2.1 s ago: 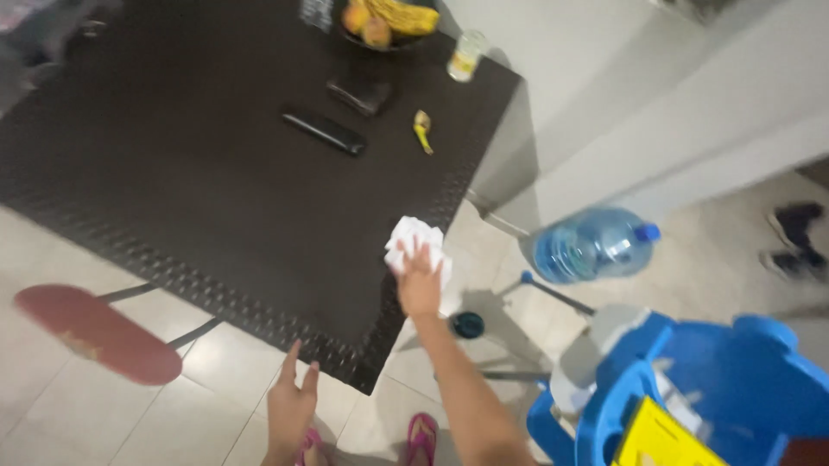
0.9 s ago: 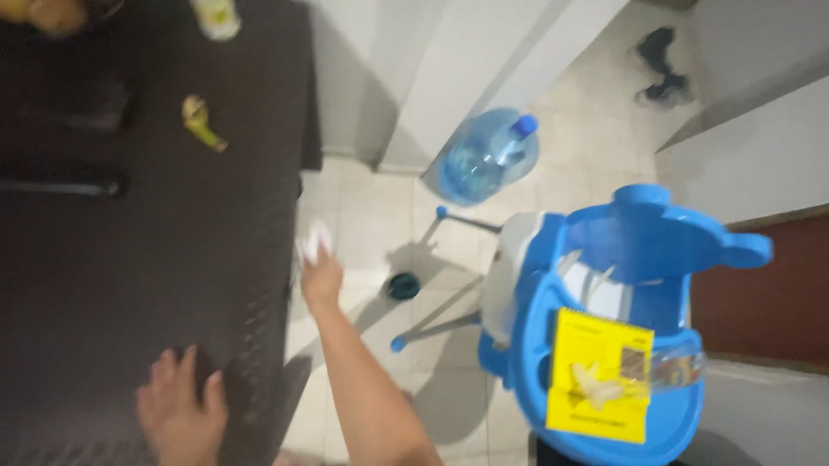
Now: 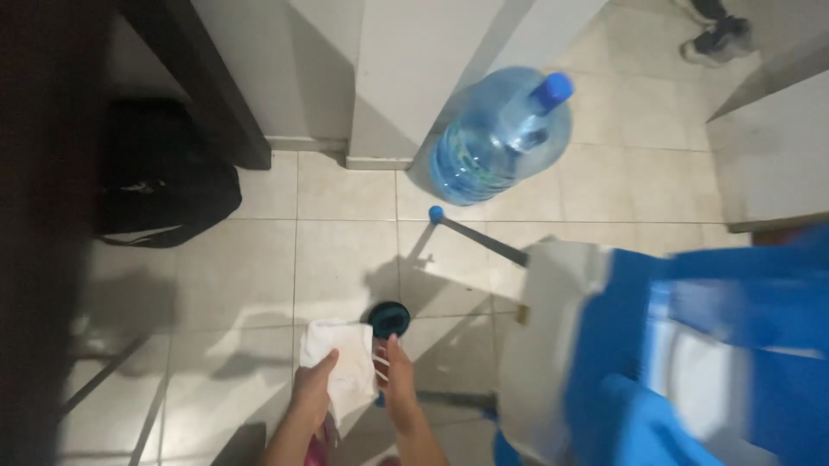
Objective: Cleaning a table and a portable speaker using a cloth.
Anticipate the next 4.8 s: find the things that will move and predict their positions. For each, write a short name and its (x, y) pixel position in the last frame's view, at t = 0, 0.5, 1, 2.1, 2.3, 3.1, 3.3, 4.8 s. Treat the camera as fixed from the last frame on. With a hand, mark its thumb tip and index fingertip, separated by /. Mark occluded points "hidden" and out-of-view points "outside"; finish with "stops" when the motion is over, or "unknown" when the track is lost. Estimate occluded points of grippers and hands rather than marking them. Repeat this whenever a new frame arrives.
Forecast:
white cleaning cloth: (339, 360) (333, 317) (317, 298) outside hidden hidden hidden hidden
black and teal portable speaker: (387, 320) (382, 311) (363, 294) hidden hidden hidden hidden hidden
left hand: (337, 353)/(337, 354) (332, 312)/(332, 321) (323, 300)/(323, 300) unknown
right hand: (392, 336)/(378, 339) (374, 298)/(408, 308) (367, 281)/(385, 283) unknown

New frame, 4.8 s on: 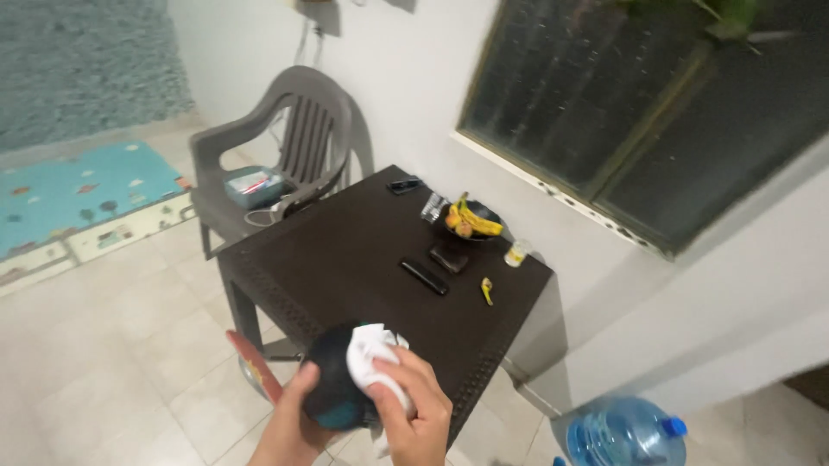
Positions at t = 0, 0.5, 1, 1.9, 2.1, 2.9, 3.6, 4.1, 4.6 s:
white cleaning cloth: (374, 362) (367, 341) (377, 306) (389, 337) (392, 326) (396, 308) (360, 354) (420, 353) (405, 343)
black and teal portable speaker: (339, 377) (344, 355) (360, 370) (332, 371) (339, 362) (352, 335) (368, 306) (368, 334) (348, 340)
left hand: (318, 372)/(320, 345) (315, 354)/(339, 330) (307, 370)/(343, 344) (284, 368)/(311, 333) (285, 367)/(288, 328) (345, 324)/(345, 308) (316, 313)/(354, 317) (316, 301)/(357, 309) (278, 308)/(316, 304)
right hand: (376, 386)/(380, 363) (383, 363)/(380, 362) (391, 308)/(387, 305) (388, 365)/(383, 361) (389, 352)/(383, 345) (380, 344)/(389, 313) (341, 377)/(343, 351) (418, 283)/(392, 286) (367, 375)/(395, 328)

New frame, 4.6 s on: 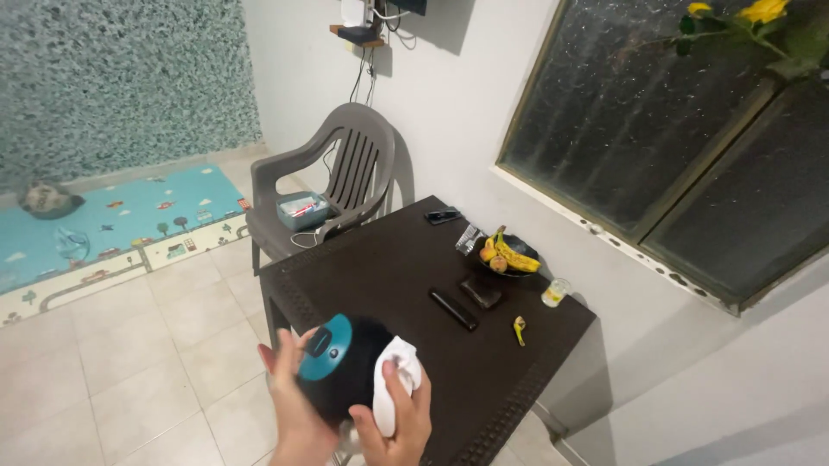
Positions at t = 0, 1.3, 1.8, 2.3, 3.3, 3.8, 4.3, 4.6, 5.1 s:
white cleaning cloth: (394, 378) (395, 368) (381, 339) (365, 348) (429, 365) (428, 358) (388, 355) (333, 333) (173, 289)
black and teal portable speaker: (345, 369) (343, 355) (339, 339) (333, 340) (370, 352) (371, 357) (347, 376) (308, 368) (165, 338)
left hand: (279, 332)/(319, 331) (333, 369)/(310, 321) (277, 340)/(303, 325) (276, 347)/(321, 325) (315, 356)/(343, 338) (323, 353)/(290, 346) (295, 374)/(320, 349) (256, 371)/(296, 345) (111, 335)/(162, 301)
right hand: (352, 407)/(386, 362) (388, 310)/(374, 303) (377, 360)/(380, 328) (351, 380)/(364, 345) (422, 383)/(419, 370) (419, 386)/(414, 373) (385, 393)/(374, 383) (331, 366)/(326, 355) (165, 308)/(166, 298)

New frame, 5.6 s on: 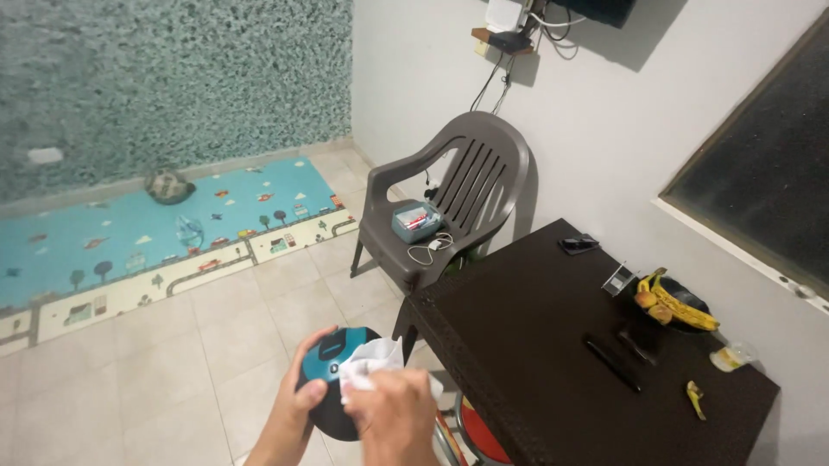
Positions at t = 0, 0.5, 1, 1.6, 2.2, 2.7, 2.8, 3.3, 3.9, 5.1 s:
white cleaning cloth: (372, 362) (392, 259) (411, 206) (375, 160) (397, 151) (401, 133) (390, 132) (402, 138) (432, 167) (413, 142)
black and teal portable speaker: (339, 381) (358, 297) (375, 225) (373, 197) (375, 192) (392, 203) (403, 200) (424, 206) (418, 190) (406, 176)
left hand: (319, 389)/(331, 334) (340, 295)/(352, 263) (361, 193)/(370, 196) (365, 193)/(382, 183) (363, 172)/(395, 183) (386, 178)/(412, 188) (392, 180)/(414, 195) (405, 190)/(425, 207) (403, 168)/(425, 180) (392, 154)/(425, 170)
right hand: (360, 387)/(360, 372) (389, 266)/(391, 265) (406, 211)/(412, 208) (350, 169)/(361, 158) (390, 149)/(393, 155) (387, 141)/(390, 139) (372, 139)/(377, 136) (376, 149)/(383, 145) (417, 168)/(421, 163) (403, 146)/(408, 139)

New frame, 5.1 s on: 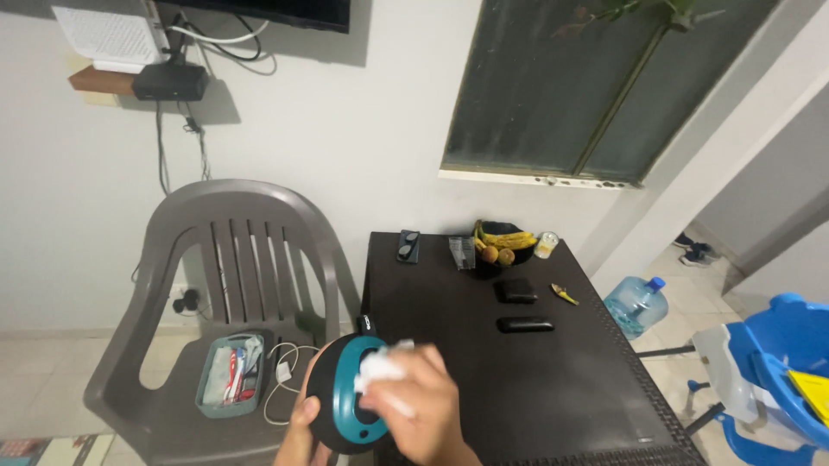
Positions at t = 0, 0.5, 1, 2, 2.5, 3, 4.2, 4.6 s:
white cleaning cloth: (381, 370) (374, 372) (386, 337) (419, 376) (451, 363) (417, 390) (410, 296) (408, 292)
black and teal portable speaker: (350, 392) (353, 393) (364, 397) (375, 408) (406, 386) (402, 332) (417, 257) (416, 253)
left hand: (316, 396)/(337, 347) (326, 401)/(344, 348) (334, 404)/(344, 347) (359, 440)/(356, 357) (378, 394)/(388, 347) (376, 331)/(389, 316) (416, 254)/(405, 255) (416, 252)/(401, 253)
right hand: (369, 389)/(372, 375) (366, 392)/(367, 389) (377, 357)/(378, 353) (396, 359)/(383, 340) (450, 315)/(440, 318) (429, 345)/(423, 344) (427, 263)/(436, 271) (426, 261)/(433, 271)

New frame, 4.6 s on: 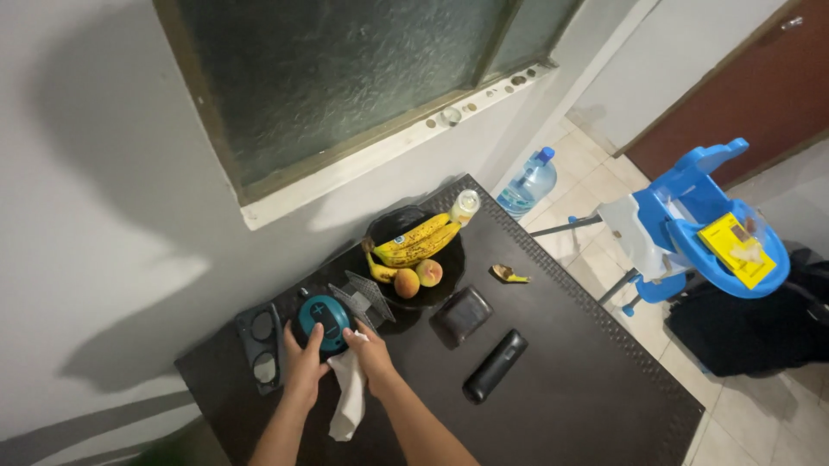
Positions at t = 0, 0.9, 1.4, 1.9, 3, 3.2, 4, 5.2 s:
white cleaning cloth: (346, 393) outside outside outside outside outside outside outside
black and teal portable speaker: (321, 324) (343, 332) stops
left hand: (321, 324)/(292, 322) outside outside outside outside outside outside outside
right hand: (346, 330)/(356, 321) outside outside outside outside outside outside outside

